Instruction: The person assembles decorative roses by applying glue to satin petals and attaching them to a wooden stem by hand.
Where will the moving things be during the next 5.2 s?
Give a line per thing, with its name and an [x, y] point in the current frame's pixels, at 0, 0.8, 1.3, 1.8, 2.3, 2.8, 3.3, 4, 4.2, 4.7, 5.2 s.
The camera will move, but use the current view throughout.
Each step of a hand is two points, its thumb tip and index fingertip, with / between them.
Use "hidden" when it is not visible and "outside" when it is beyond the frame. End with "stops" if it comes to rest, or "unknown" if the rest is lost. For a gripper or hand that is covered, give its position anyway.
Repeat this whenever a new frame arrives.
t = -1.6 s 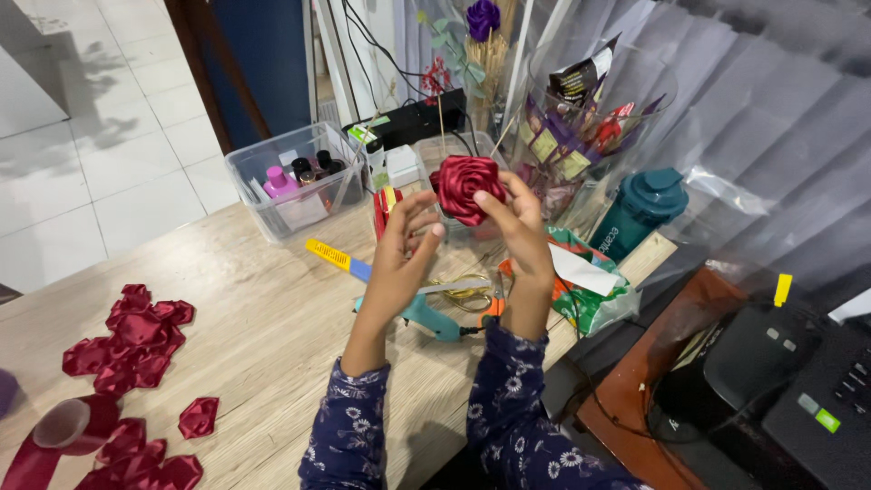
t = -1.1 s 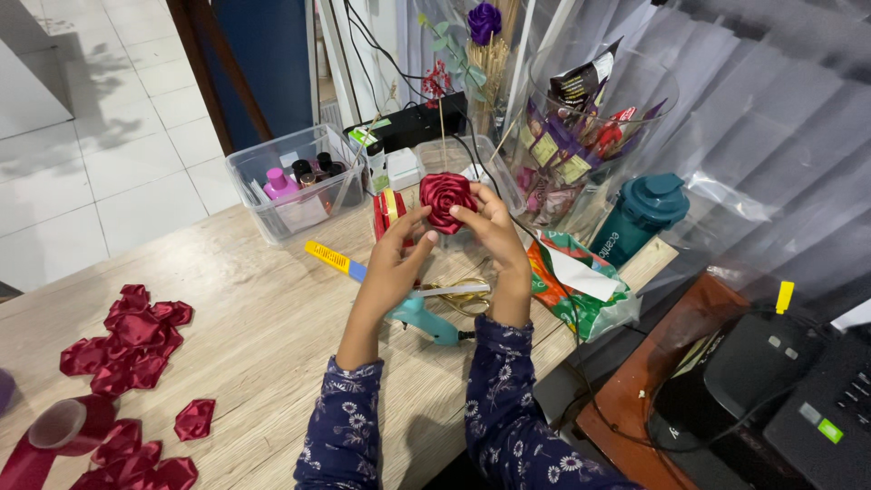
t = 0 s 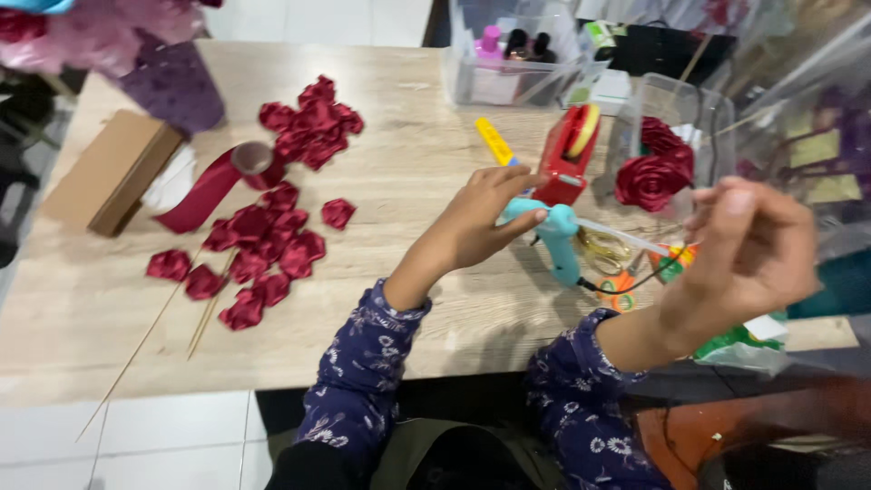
turquoise glue gun: [548, 229] [568, 228] stops
long wooden skewer: [136, 350] [136, 350] [136, 350] [142, 328] [242, 242] [325, 216] stops
pile of red satin petals: [265, 249] [299, 230] [351, 230] [353, 231] [434, 189] [451, 179] [456, 183] [476, 163] [486, 164] [476, 167] [468, 166]
red satin petal: [169, 265] [169, 265] [169, 265] [169, 265] [169, 265] [225, 251] [323, 215] [383, 208] [398, 206] [432, 202] [441, 208]
left hand: [543, 215]/[547, 181] [305, 252]/[285, 229] [272, 278]/[250, 252] [257, 289]/[246, 267] [258, 289]/[248, 274] [226, 254]/[222, 253] [331, 216]/[330, 207] [452, 156]/[450, 149] [469, 168]/[468, 147] [421, 214]/[423, 182] [408, 216]/[420, 190]
right hand: [745, 192]/[736, 191] [298, 241]/[294, 190] [351, 264]/[348, 216] [281, 302]/[269, 240] [401, 221]/[403, 196] [418, 211]/[397, 176] [419, 197]/[415, 157] [469, 205]/[464, 190] [473, 202]/[477, 195] [473, 218]/[467, 204] [476, 220]/[466, 208]

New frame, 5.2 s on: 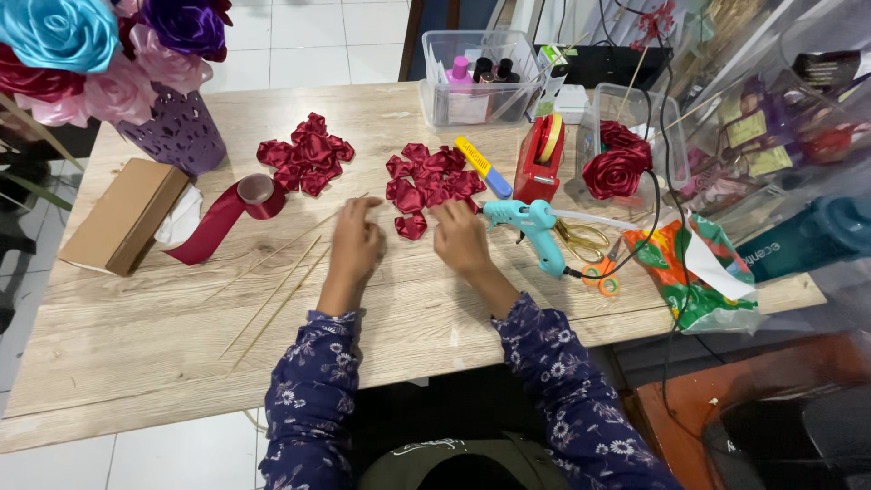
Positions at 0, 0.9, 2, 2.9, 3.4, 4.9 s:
turquoise glue gun: [529, 222] [529, 222] [529, 222] [529, 222] [529, 222] [483, 219]
wooden skewer: [280, 308] [280, 308] [333, 251] [382, 297] [397, 274] [418, 194]
wooden skewer: [271, 297] [271, 297] [276, 316] [371, 290] [305, 275] [305, 275]
long wooden skewer: [279, 250] [278, 265] [242, 263] stops
left hand: [374, 231]/[382, 205] [320, 223]/[316, 223] [315, 259]/[312, 260] [383, 245]/[382, 237] [309, 237]/[283, 226] [416, 219]/[419, 204]
right hand: [441, 226]/[430, 216] [412, 229]/[406, 223] [414, 229]/[408, 226] [402, 242]/[397, 231] [423, 224]/[430, 194] [461, 228]/[474, 217]

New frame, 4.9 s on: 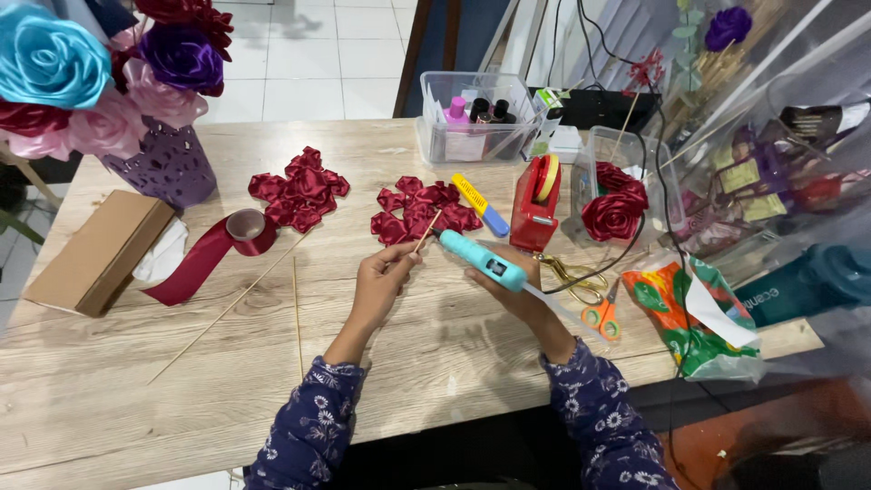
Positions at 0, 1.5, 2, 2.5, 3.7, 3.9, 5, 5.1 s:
right hand: [463, 271]/[476, 259] [476, 260]/[490, 256] [473, 264]/[490, 261] [479, 260]/[493, 258] [480, 264]/[496, 262] stops

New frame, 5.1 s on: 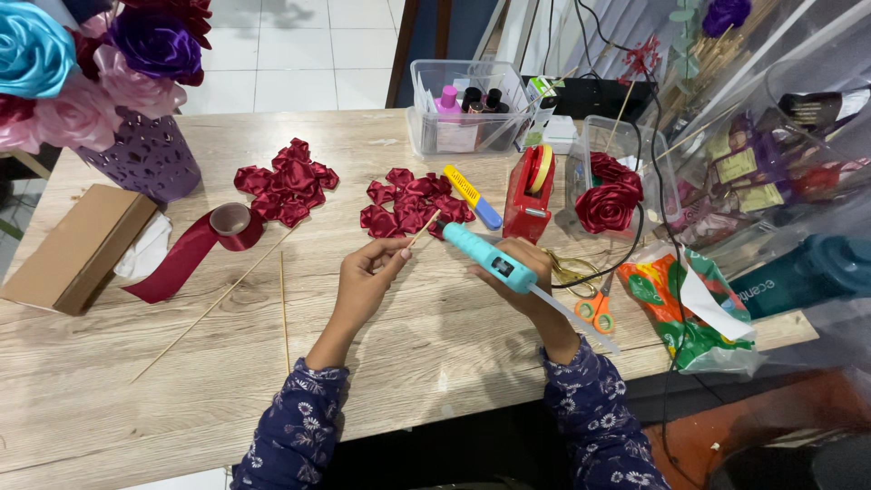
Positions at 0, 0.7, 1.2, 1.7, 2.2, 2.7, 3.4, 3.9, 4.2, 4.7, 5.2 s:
turquoise glue gun: [490, 257] [493, 257] [494, 257] [493, 257] [492, 258] [488, 260] [489, 259] [510, 253] [513, 255] [509, 259] [500, 258]
wooden skewer: [418, 235] [420, 234] [420, 236] [419, 235] [419, 236] [419, 236] [415, 237] [368, 243] [361, 254] [392, 235] [404, 240]
red satin petal: [384, 226] [384, 226] [384, 226] [384, 226] [384, 226] [384, 226] [384, 226] [384, 226] [384, 226] [400, 262] [416, 264]
left hand: [403, 255]/[405, 241] [405, 253]/[405, 240] [405, 254]/[404, 240] [406, 254]/[405, 239] [409, 256]/[405, 242] [409, 254]/[405, 241] [409, 256]/[403, 241] [368, 237]/[373, 221] [383, 244]/[379, 243] [389, 262]/[385, 252] [402, 264]/[393, 258]
right hand: [472, 263]/[488, 262] [471, 262]/[489, 261] [475, 262]/[492, 259] [478, 262]/[492, 260] [475, 265]/[492, 262] [471, 267]/[487, 263] [473, 266]/[491, 263] [494, 270]/[507, 260] [492, 273]/[505, 255] [481, 282]/[489, 257] [475, 277]/[483, 259]

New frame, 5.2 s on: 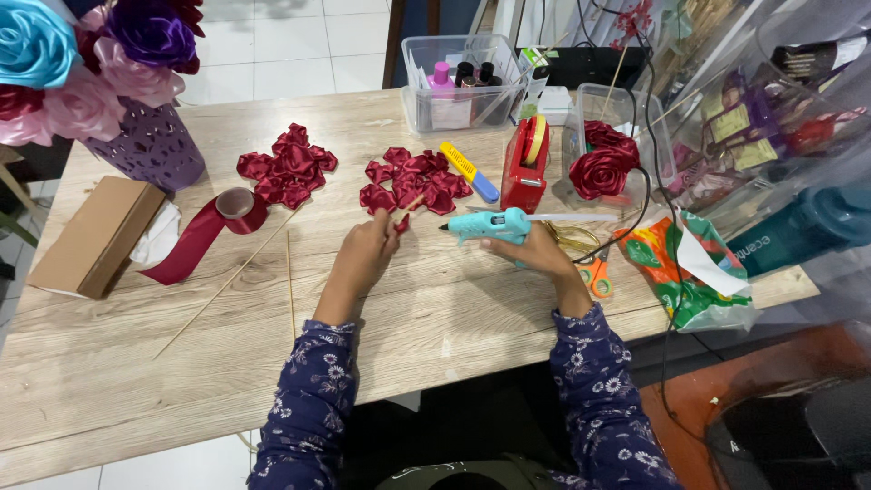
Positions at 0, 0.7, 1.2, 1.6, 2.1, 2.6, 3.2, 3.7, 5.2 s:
turquoise glue gun: [493, 226] [460, 243] [459, 245] [458, 248] [469, 234] [466, 240] [472, 233] [471, 234] [470, 240]
wooden skewer: [399, 214] [361, 218] stops
left hand: [399, 237]/[389, 232] [389, 224]/[370, 223] [391, 224]/[369, 223] [390, 226]/[369, 223] [390, 226]/[369, 223] [393, 226]/[372, 224] [397, 224]/[371, 224] [396, 223]/[368, 222] [390, 222]/[367, 221]
right hand: [469, 246]/[477, 229] [453, 256]/[465, 251] [453, 257]/[467, 252] [452, 262]/[467, 256] [460, 246]/[472, 250] [458, 253]/[474, 253] [459, 245]/[480, 252] [460, 248]/[479, 253] [465, 261]/[477, 259]

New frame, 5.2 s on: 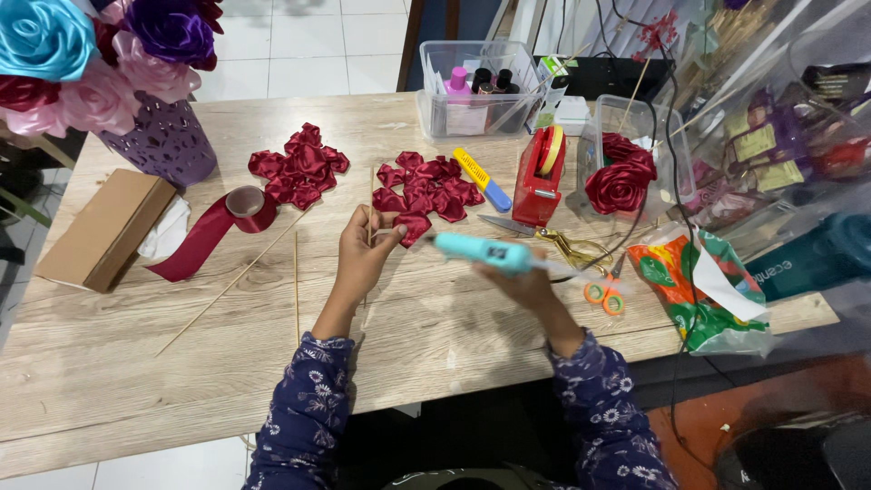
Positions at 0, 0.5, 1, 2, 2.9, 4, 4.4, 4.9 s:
turquoise glue gun: [483, 250] [523, 234] [534, 238] stops
wooden skewer: [370, 223] [381, 221] [381, 221] [442, 222] [435, 227] [433, 234] stops
red satin petal: [411, 227] [409, 222] [406, 221] [385, 205] [381, 211] [374, 228] stops
left hand: [403, 227]/[379, 226] [401, 220]/[399, 211] [401, 218]/[398, 205] [374, 209]/[360, 190] [376, 211]/[369, 194] [368, 213]/[371, 200] [367, 214]/[369, 203] [364, 214]/[364, 202]
right hand: [477, 271]/[489, 270] [510, 252]/[525, 246] [402, 312]/[400, 297] [468, 247]/[460, 241] [461, 241]/[459, 237] [458, 243]/[455, 241] [457, 245]/[454, 243] [454, 249]/[448, 248]

